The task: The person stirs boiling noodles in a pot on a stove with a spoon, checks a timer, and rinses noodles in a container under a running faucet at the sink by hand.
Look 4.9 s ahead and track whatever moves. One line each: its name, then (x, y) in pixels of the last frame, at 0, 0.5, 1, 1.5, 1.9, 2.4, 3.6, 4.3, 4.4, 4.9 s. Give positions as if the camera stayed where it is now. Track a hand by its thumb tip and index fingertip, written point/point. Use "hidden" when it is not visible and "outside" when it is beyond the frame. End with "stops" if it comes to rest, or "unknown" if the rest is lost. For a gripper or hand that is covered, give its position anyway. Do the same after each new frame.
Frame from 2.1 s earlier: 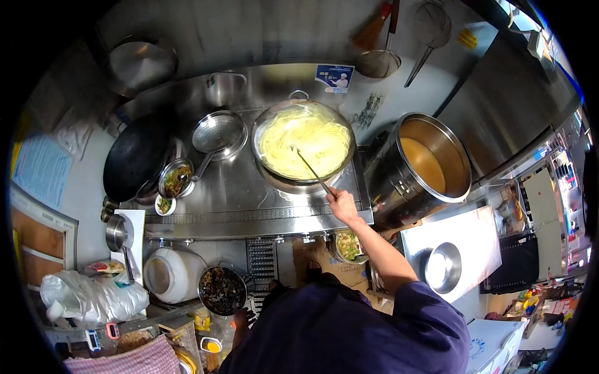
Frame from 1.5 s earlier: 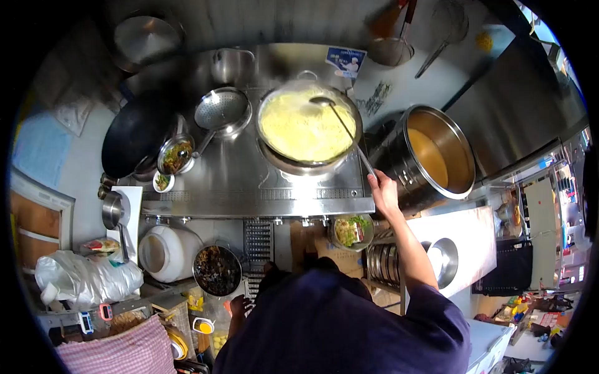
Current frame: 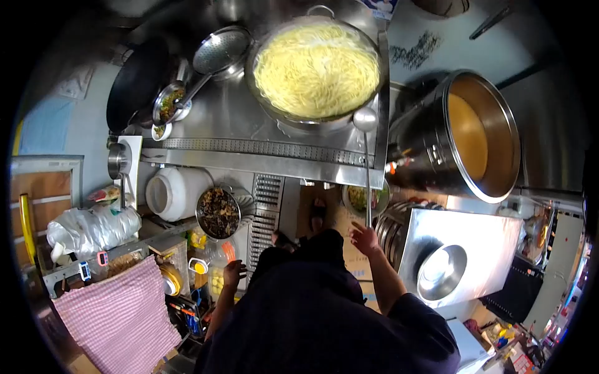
left hand: (239, 263)/(242, 261) (227, 286)/(229, 283) (224, 310)/(225, 308) (233, 291)/(234, 287) (236, 284)/(239, 283) (240, 268)/(242, 266) stops
right hand: (369, 220)/(352, 223) (317, 229)/(318, 229) (304, 239)/(306, 242) (320, 199)/(320, 203) (332, 178)/(326, 178) stops

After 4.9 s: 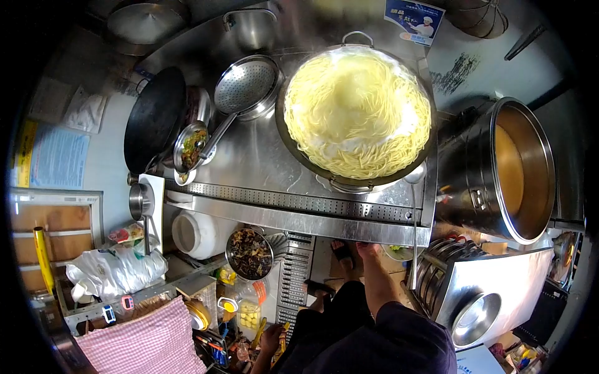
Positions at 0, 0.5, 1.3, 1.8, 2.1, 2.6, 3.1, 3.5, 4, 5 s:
left hand: (280, 329)/(283, 327) (279, 327)/(283, 325) (280, 322)/(283, 321) (282, 323)/(286, 323) (278, 320)/(282, 320) (277, 329)/(282, 326) (281, 327)/(284, 325) (282, 323)/(285, 321) (275, 361)/(276, 358) outside
right hand: (377, 233)/(370, 228) (377, 232)/(370, 230) (378, 234)/(371, 231) (365, 233)/(358, 231) (354, 229)/(345, 227) (353, 231)/(345, 228) (352, 232)/(343, 230) (332, 251)/(333, 257) (325, 263)/(328, 269) (260, 363)/(263, 362)

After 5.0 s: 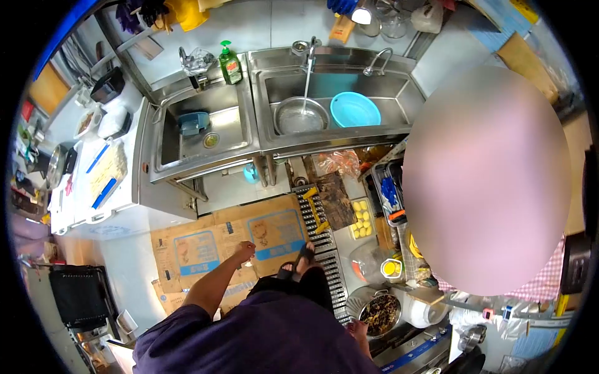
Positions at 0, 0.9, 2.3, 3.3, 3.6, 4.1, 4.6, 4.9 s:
clear plastic container of noodles with blue clips: (106, 174) (106, 174) (106, 174) (106, 174) (107, 179) (144, 139) (251, 138) (293, 148)
left hand: (256, 248)/(256, 246) (295, 72)/(299, 73) (106, 203)/(107, 202) (83, 182)/(78, 180) (80, 193)/(83, 194) (110, 172)/(111, 171) (204, 162)/(213, 163) (250, 167)/(256, 168)
right hand: (355, 317)/(353, 319) (351, 237)/(349, 242) (301, 218)/(302, 221) (225, 209)/(228, 214) (225, 215)/(228, 219) (238, 226)/(241, 229) (289, 317)/(286, 320) (292, 316)/(289, 316)

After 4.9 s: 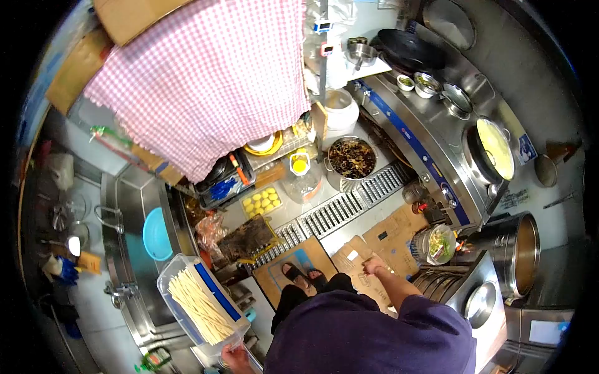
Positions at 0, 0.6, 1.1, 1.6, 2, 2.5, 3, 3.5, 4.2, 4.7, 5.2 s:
clear plastic container of noodles with blue clips: (201, 304) (206, 265) (256, 334) outside outside outside (192, 334) (169, 301) (168, 294) (169, 287) (175, 284)
left hand: (225, 346)/(225, 338) (232, 312)/(234, 308) (297, 365)/(293, 362) outside outside outside (206, 369)/(205, 366) (172, 330)/(175, 329) (169, 324)/(170, 324) (171, 308)/(171, 310) (180, 304)/(181, 306)
right hand: (362, 265)/(363, 267) (365, 242)/(366, 245) (365, 222)/(368, 225) (314, 300)/(315, 297) (321, 328)/(325, 324) (318, 304)/(320, 304) (145, 289)/(146, 288) (121, 288)/(124, 289) (234, 260)/(237, 261) (207, 275)/(212, 275) (164, 279)/(163, 269)

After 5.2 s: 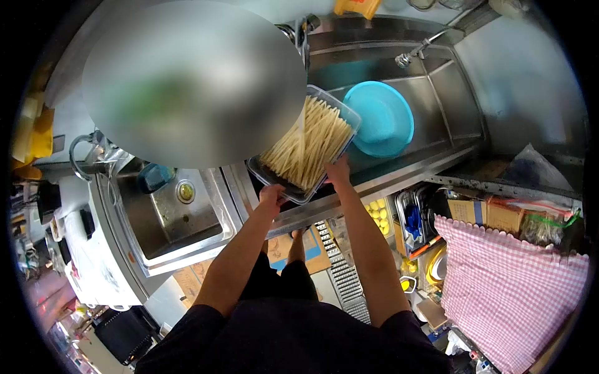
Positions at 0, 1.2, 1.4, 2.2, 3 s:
clear plastic container of noodles with blue clips: (305, 144) (305, 145) (306, 144) (289, 143) (291, 155)
left hand: (281, 185)/(278, 187) (280, 187)/(274, 187) (279, 186)/(272, 185) (234, 177)/(232, 177) (228, 176)/(232, 180)
right hand: (325, 163)/(339, 154) (325, 167)/(339, 160) (333, 174)/(346, 168) (327, 314)/(325, 316) (311, 335)/(308, 333)

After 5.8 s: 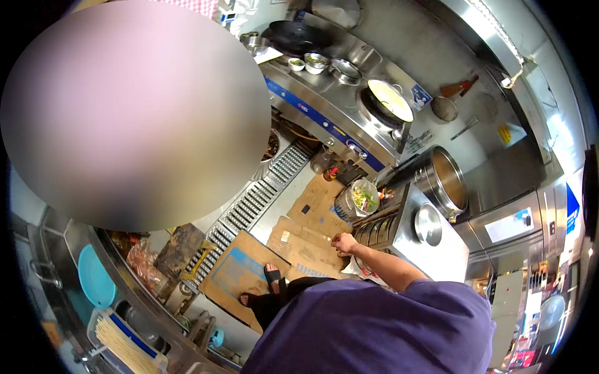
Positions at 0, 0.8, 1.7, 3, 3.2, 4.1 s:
clear plastic container of noodles with blue clips: (124, 344) (123, 354) (124, 352) (126, 338) (124, 341) (134, 310)
left hand: outside/(157, 373) outside outside (150, 340)/(152, 339) (147, 343)/(154, 343) (230, 295)/(231, 296)
right hand: (330, 248)/(332, 246) (310, 274)/(311, 275) (305, 280)/(306, 279) (272, 275)/(274, 273) (272, 274)/(274, 272) (337, 219)/(338, 219)

